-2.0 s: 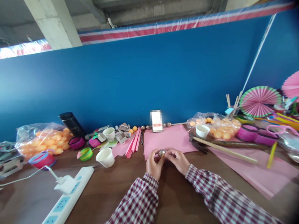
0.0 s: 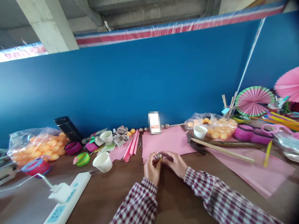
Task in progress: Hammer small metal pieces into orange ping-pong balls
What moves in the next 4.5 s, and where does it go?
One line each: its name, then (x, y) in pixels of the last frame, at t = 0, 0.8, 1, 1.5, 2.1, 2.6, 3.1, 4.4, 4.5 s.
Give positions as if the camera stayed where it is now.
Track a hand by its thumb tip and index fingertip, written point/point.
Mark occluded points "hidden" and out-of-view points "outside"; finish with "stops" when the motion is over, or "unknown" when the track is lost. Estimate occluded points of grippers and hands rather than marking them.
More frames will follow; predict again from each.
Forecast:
small hammer with light wooden handle: (221, 150) (221, 150) (221, 150) (221, 150) (221, 150) (221, 150) (221, 150) (196, 157) (193, 159)
left hand: (161, 161)/(159, 153) (161, 162)/(159, 154) (161, 162)/(159, 154) (160, 163)/(159, 154) (161, 163)/(160, 155) (161, 158)/(159, 153) (157, 155)/(154, 149) (158, 158)/(158, 152) (159, 158)/(157, 151)
right hand: (162, 160)/(160, 152) (162, 161)/(159, 154) (162, 161)/(159, 154) (162, 161)/(160, 155) (163, 160)/(160, 155) (165, 156)/(161, 152) (178, 151)/(174, 144) (186, 156)/(183, 149) (183, 159)/(179, 150)

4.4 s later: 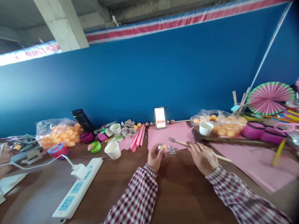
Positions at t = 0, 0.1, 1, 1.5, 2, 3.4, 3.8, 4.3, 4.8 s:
small hammer with light wooden handle: (199, 150) (197, 152) (201, 152) (198, 155) (200, 155) (196, 156) (201, 155) (208, 156) (207, 155)
left hand: (163, 149)/(163, 144) (163, 149)/(162, 143) (168, 153)/(162, 147) (170, 155)/(163, 148) (168, 153)/(162, 148) (167, 152)/(164, 146) (168, 153)/(163, 144) (163, 149)/(161, 144) (163, 150)/(160, 146)
right hand: (190, 149)/(188, 142) (187, 151)/(183, 144) (189, 149)/(188, 141) (187, 151)/(183, 141) (188, 151)/(183, 141) (186, 154)/(184, 149) (187, 151)/(186, 145) (191, 148)/(193, 147) (192, 148)/(193, 147)

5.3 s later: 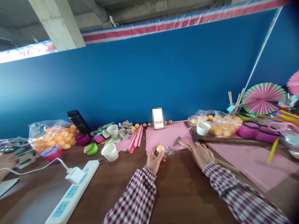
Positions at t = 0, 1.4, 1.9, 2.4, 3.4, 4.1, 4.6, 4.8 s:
orange ping-pong ball studded with metal tacks: (160, 149) (164, 151) (165, 152) (165, 152) (165, 153) (163, 150) (165, 151) (166, 151)
left hand: (164, 151)/(161, 144) (166, 154)/(163, 146) (167, 154)/(165, 147) (167, 154)/(165, 147) (168, 154)/(166, 149) (165, 151)/(164, 147) stops
right hand: (189, 148)/(190, 147) (185, 151)/(188, 149) (185, 150)/(188, 149) (185, 149)/(188, 149) (193, 148)/(192, 145) (176, 148)/(176, 150) (177, 144)/(177, 145) (175, 144)/(174, 144)

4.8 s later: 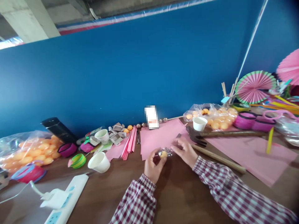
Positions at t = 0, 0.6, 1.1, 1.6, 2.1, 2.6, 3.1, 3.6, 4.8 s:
right hand: (172, 146)/(171, 145) (167, 154)/(167, 154) (167, 154)/(167, 157) (166, 154)/(169, 158) (166, 155)/(168, 159) (166, 157)/(168, 160) (166, 157)/(168, 160) (166, 157)/(168, 160) (167, 159)/(162, 151)

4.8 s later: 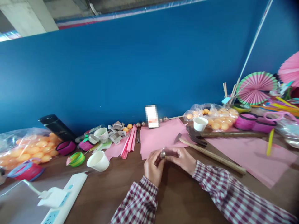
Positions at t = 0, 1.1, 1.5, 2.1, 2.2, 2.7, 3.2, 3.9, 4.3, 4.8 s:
orange ping-pong ball studded with metal tacks: (163, 155) (163, 153) (158, 152) (154, 151) (153, 151) (158, 154) stops
small hammer with light wooden handle: (210, 154) (210, 154) (210, 154) (212, 156) (210, 154) (201, 160) (200, 163) (200, 160) (200, 162) (201, 160)
left hand: (163, 159)/(164, 149) (165, 157)/(163, 149) (155, 150)/(156, 145) (157, 154)/(152, 145) (157, 154)/(153, 146) (160, 155)/(158, 148) stops
right hand: (167, 158)/(162, 151) (167, 155)/(164, 150) (175, 146)/(172, 142) (192, 143)/(186, 142) (191, 143)/(185, 140) (177, 151)/(174, 144) (176, 151)/(173, 145) (177, 150)/(174, 143) stops

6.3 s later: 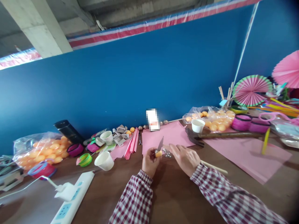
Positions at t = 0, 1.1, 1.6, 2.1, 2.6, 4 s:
small hammer with light wooden handle: (192, 158) (195, 157) (205, 152) stops
right hand: (173, 150)/(171, 145) (176, 148)/(174, 143) (183, 141)/(182, 140) (184, 143)/(184, 143) (174, 147)/(171, 147) (167, 149)/(168, 151)

